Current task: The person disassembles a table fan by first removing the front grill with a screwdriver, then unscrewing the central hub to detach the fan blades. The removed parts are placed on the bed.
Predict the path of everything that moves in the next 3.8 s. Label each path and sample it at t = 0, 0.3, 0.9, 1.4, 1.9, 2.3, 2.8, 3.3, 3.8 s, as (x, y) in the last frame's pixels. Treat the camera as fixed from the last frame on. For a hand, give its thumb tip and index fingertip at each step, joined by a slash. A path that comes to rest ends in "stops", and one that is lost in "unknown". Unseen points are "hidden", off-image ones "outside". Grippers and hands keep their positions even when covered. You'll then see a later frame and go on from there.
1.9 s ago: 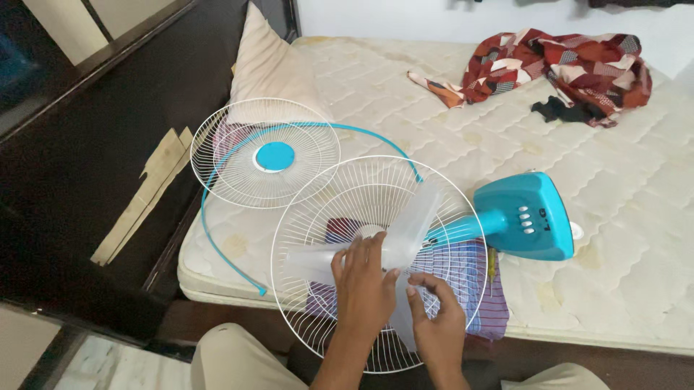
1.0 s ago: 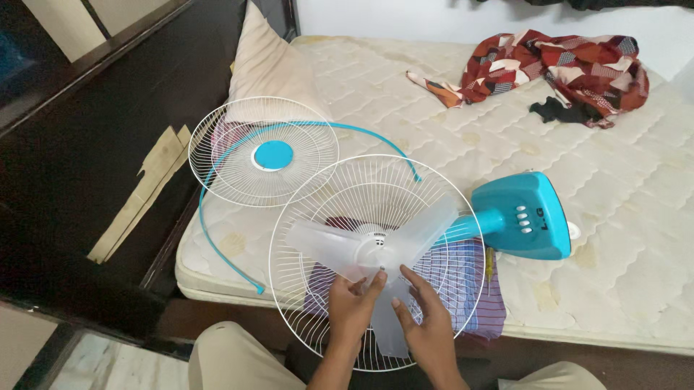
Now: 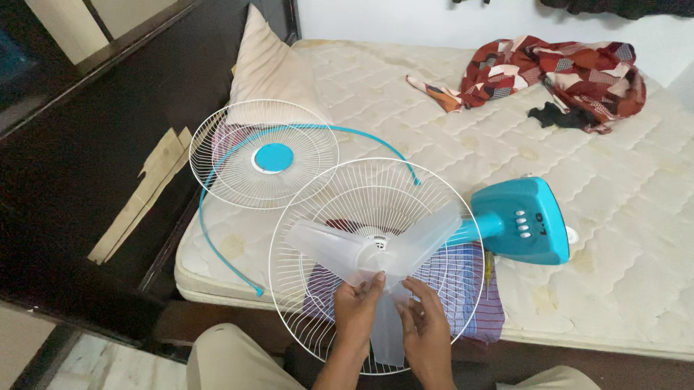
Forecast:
translucent three-blade fan propeller: (377, 263) (379, 265) (359, 244) (353, 212) (295, 170) (260, 142) (264, 155) (273, 158) (275, 157)
left hand: (381, 275)/(380, 273) (382, 279)/(381, 277) (352, 265)/(348, 254) (347, 288)/(343, 271) (282, 245)/(289, 232) (240, 173)/(250, 166) (250, 176)/(255, 172) (263, 184)/(256, 180) (305, 236)/(305, 232)
right hand: (400, 309)/(404, 281) (396, 308)/(404, 292) (373, 315)/(372, 299) (363, 297)/(356, 288) (344, 295)/(340, 281) (370, 300)/(369, 291) unknown

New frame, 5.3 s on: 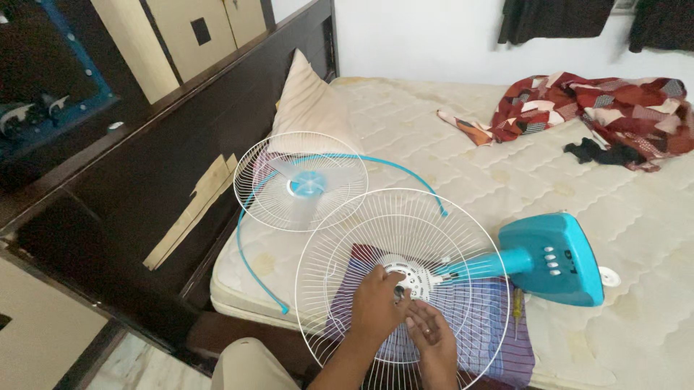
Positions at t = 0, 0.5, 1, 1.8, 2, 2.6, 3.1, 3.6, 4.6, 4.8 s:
left hand: (408, 293)/(403, 278) (406, 295)/(402, 280) (406, 292)/(400, 283) (406, 292)/(397, 279) (406, 290)/(396, 277) (416, 294)/(391, 288) (409, 294)/(390, 277) (410, 298)/(392, 281) (410, 293)/(372, 264) (410, 295)/(380, 266)
right hand: (410, 323)/(417, 303) (414, 322)/(414, 306) (422, 326)/(417, 306) (429, 328)/(418, 305) (429, 328)/(419, 304) (429, 325)/(419, 303) (434, 326)/(421, 302) (436, 327)/(423, 304) (442, 325)/(423, 298) (443, 325)/(423, 296)

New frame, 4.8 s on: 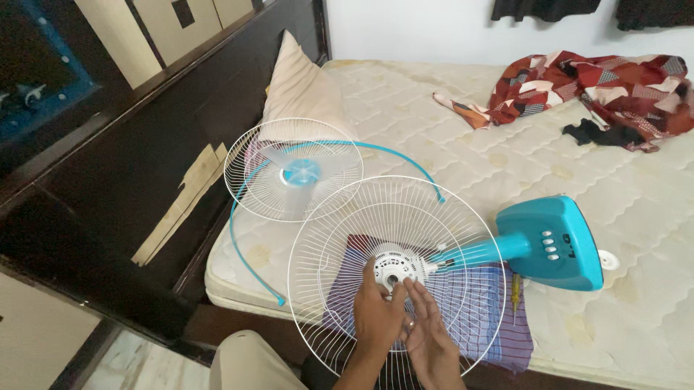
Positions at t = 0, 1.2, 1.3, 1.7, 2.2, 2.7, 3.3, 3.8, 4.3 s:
left hand: (402, 285)/(372, 256) (401, 286)/(385, 277) (402, 286)/(386, 279) (401, 285)/(385, 279) (403, 288)/(387, 283) (407, 288)/(392, 268) (406, 287)/(388, 269) stops
right hand: (434, 314)/(416, 285) (426, 309)/(407, 292) (428, 310)/(410, 291) (424, 320)/(426, 288) (404, 325)/(419, 289) (412, 317)/(410, 291) (425, 315)/(417, 287) (416, 314)/(404, 298) (417, 315)/(410, 289)

